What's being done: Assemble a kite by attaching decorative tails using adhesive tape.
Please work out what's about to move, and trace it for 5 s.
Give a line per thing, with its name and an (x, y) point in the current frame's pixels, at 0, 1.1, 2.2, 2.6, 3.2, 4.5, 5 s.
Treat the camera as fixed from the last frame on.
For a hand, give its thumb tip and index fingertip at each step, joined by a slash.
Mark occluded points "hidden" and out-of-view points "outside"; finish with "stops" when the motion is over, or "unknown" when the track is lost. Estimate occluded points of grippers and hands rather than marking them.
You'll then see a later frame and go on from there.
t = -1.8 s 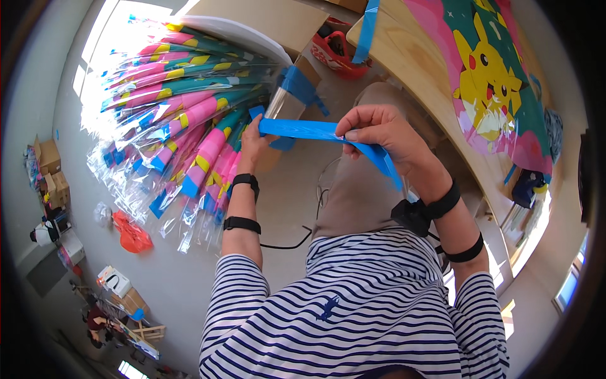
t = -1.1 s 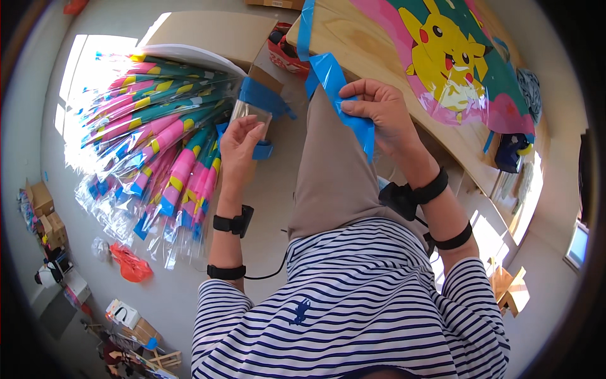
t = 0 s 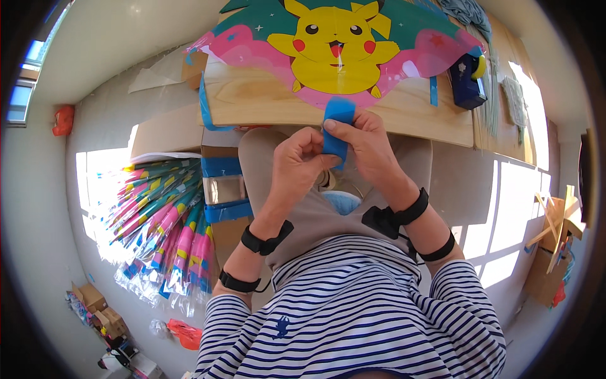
blue plastic tail strip: (337, 123) (333, 148) (341, 150) (352, 136) (327, 134) (330, 140) (334, 143)
left hand: (335, 156)/(329, 148) (332, 140)/(323, 122) (324, 145)/(322, 129) (322, 161)/(324, 145) (313, 116)/(313, 101) (330, 136)/(330, 118) (329, 138)/(330, 118)
right hand: (329, 126)/(326, 126) (340, 151)/(343, 154) (350, 143)/(349, 143) (375, 120)/(376, 123) (320, 141)/(319, 144) (319, 145)/(314, 144) (337, 150)/(338, 146)

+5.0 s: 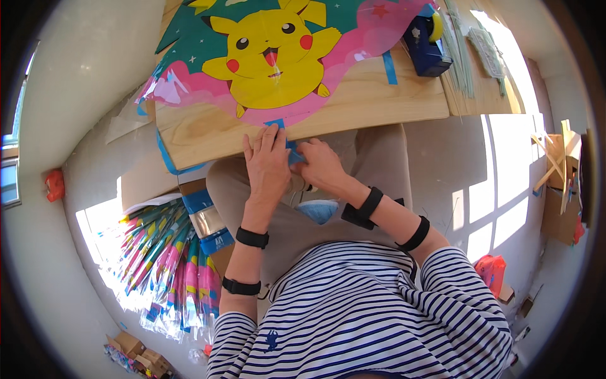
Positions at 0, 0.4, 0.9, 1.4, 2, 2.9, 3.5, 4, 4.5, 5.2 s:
blue plastic tail strip: (294, 154) (297, 146) (300, 146) (304, 148) (305, 148) (302, 149) (278, 130) stops
piece of clear adhesive tape: hidden hidden hidden (436, 67) (434, 67) (434, 81) hidden hidden hidden hidden
right hand: (300, 160)/(300, 155) (444, 56)/(445, 59) (444, 56)/(442, 58) (443, 70)/(437, 68) (438, 70)/(434, 69) (431, 84)/(431, 86) (285, 108)/(286, 105) (273, 110)/(274, 108) stops

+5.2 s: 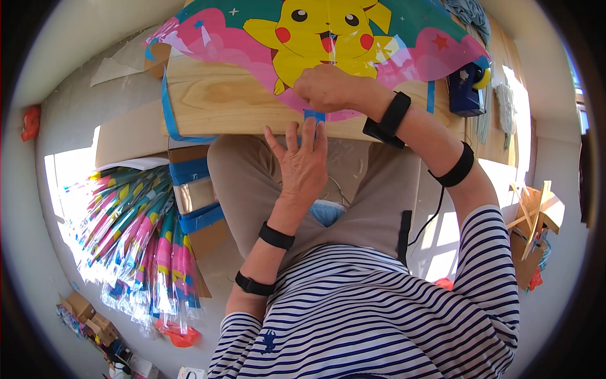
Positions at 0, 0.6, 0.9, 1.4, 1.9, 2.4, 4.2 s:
blue plastic tail strip: (314, 117) (315, 116) (314, 116) (312, 116) (322, 145) (324, 143) (327, 146)
left hand: (318, 153)/(319, 126) (318, 152)/(319, 126) (318, 152)/(320, 126) (312, 152)/(317, 126) (303, 146)/(311, 119) (303, 144)/(311, 116) (301, 154)/(309, 123)
right hand: (314, 99)/(314, 96) (314, 96)/(313, 91) (312, 76)/(312, 67) (326, 70)/(337, 69) (472, 96)/(472, 97) (478, 97)/(474, 98) (462, 115)/(459, 115)

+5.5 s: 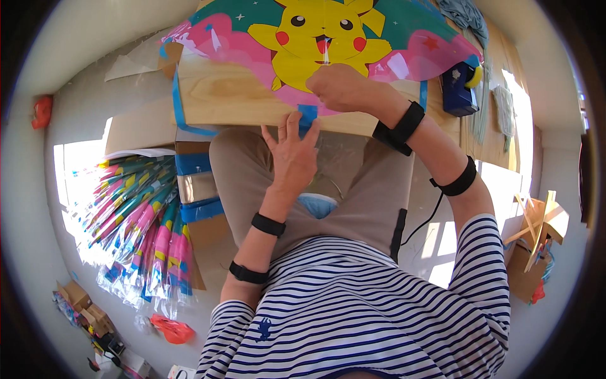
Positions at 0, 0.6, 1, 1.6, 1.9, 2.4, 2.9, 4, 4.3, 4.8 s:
blue plastic tail strip: (307, 117) (304, 115) (304, 115) (305, 113) (305, 112) (302, 112) (302, 111) (299, 118) (299, 138) (277, 148)
left hand: (313, 150)/(318, 122) (311, 150)/(318, 123) (310, 150)/(318, 123) (311, 150)/(318, 124) (309, 149)/(317, 124) (310, 148)/(317, 123) (310, 148)/(318, 123) (318, 140)/(322, 119) (253, 150)/(241, 132) (226, 214)/(223, 205)
right hand: (324, 93)/(322, 92) (318, 97)/(315, 96) (317, 98)/(315, 97) (316, 99)/(314, 97) (316, 99)/(314, 97) (315, 99)/(312, 95) (315, 91)/(313, 86) (323, 95)/(333, 91) (336, 93)/(345, 94) (316, 137)/(322, 138)

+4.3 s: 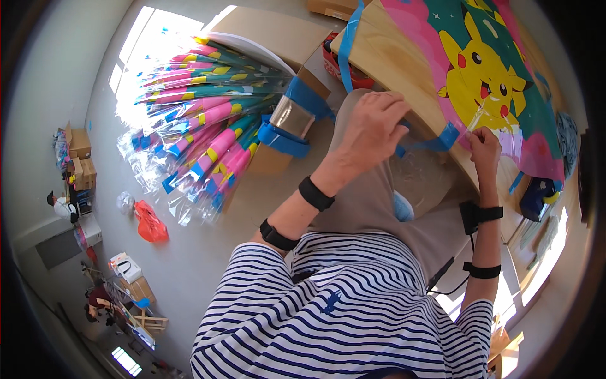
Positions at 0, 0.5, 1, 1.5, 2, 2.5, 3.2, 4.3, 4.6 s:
blue plastic tail strip: (431, 145) (427, 144) (404, 140) (418, 139) stops
blue plastic tail strip: hidden hidden hidden hidden (279, 153) (287, 154) (290, 152) (290, 147) (291, 147)
bundle of blue plastic strips: (282, 140) (282, 140) (267, 131) (274, 139) (262, 135) (254, 130) (256, 134) (255, 129) (256, 129)
left hand: (401, 128)/(406, 107) (296, 159)/(300, 150) (300, 144)/(300, 142) (276, 140)/(278, 137) (268, 145)/(270, 139) (288, 164)/(286, 157) (274, 152)/(267, 149) (287, 155)/(278, 141) (289, 155)/(279, 140)
right hand: (468, 132)/(473, 139) (440, 154)/(443, 158) (418, 147)/(422, 149) (363, 136)/(365, 128) (287, 158)/(287, 150) (280, 131)/(285, 137) (295, 145)/(301, 152) stops

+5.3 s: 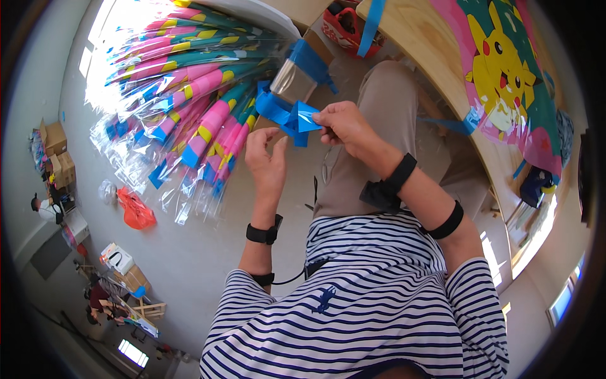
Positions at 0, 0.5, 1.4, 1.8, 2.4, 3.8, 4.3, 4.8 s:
blue plastic tail strip: (301, 118) (298, 125) (293, 124) (288, 124) (288, 120) (303, 106) (346, 116) (375, 117)
bundle of blue plastic strips: (274, 107) (272, 104) (270, 104) (272, 106) (267, 95) (282, 95) stops
left hand: (282, 139)/(275, 131) (297, 130)/(287, 119) (257, 88)/(255, 97) (263, 89)/(262, 96) (260, 87)/(248, 80) (242, 49)/(229, 43) (238, 50)/(227, 45) (417, 179)/(432, 150)
right hand: (313, 115)/(318, 123) (303, 124)/(308, 128) (313, 137)/(317, 141) (312, 136)/(317, 139) (313, 144)/(319, 147) (386, 169)/(388, 173) (414, 191)/(418, 193) (434, 187)/(435, 188)

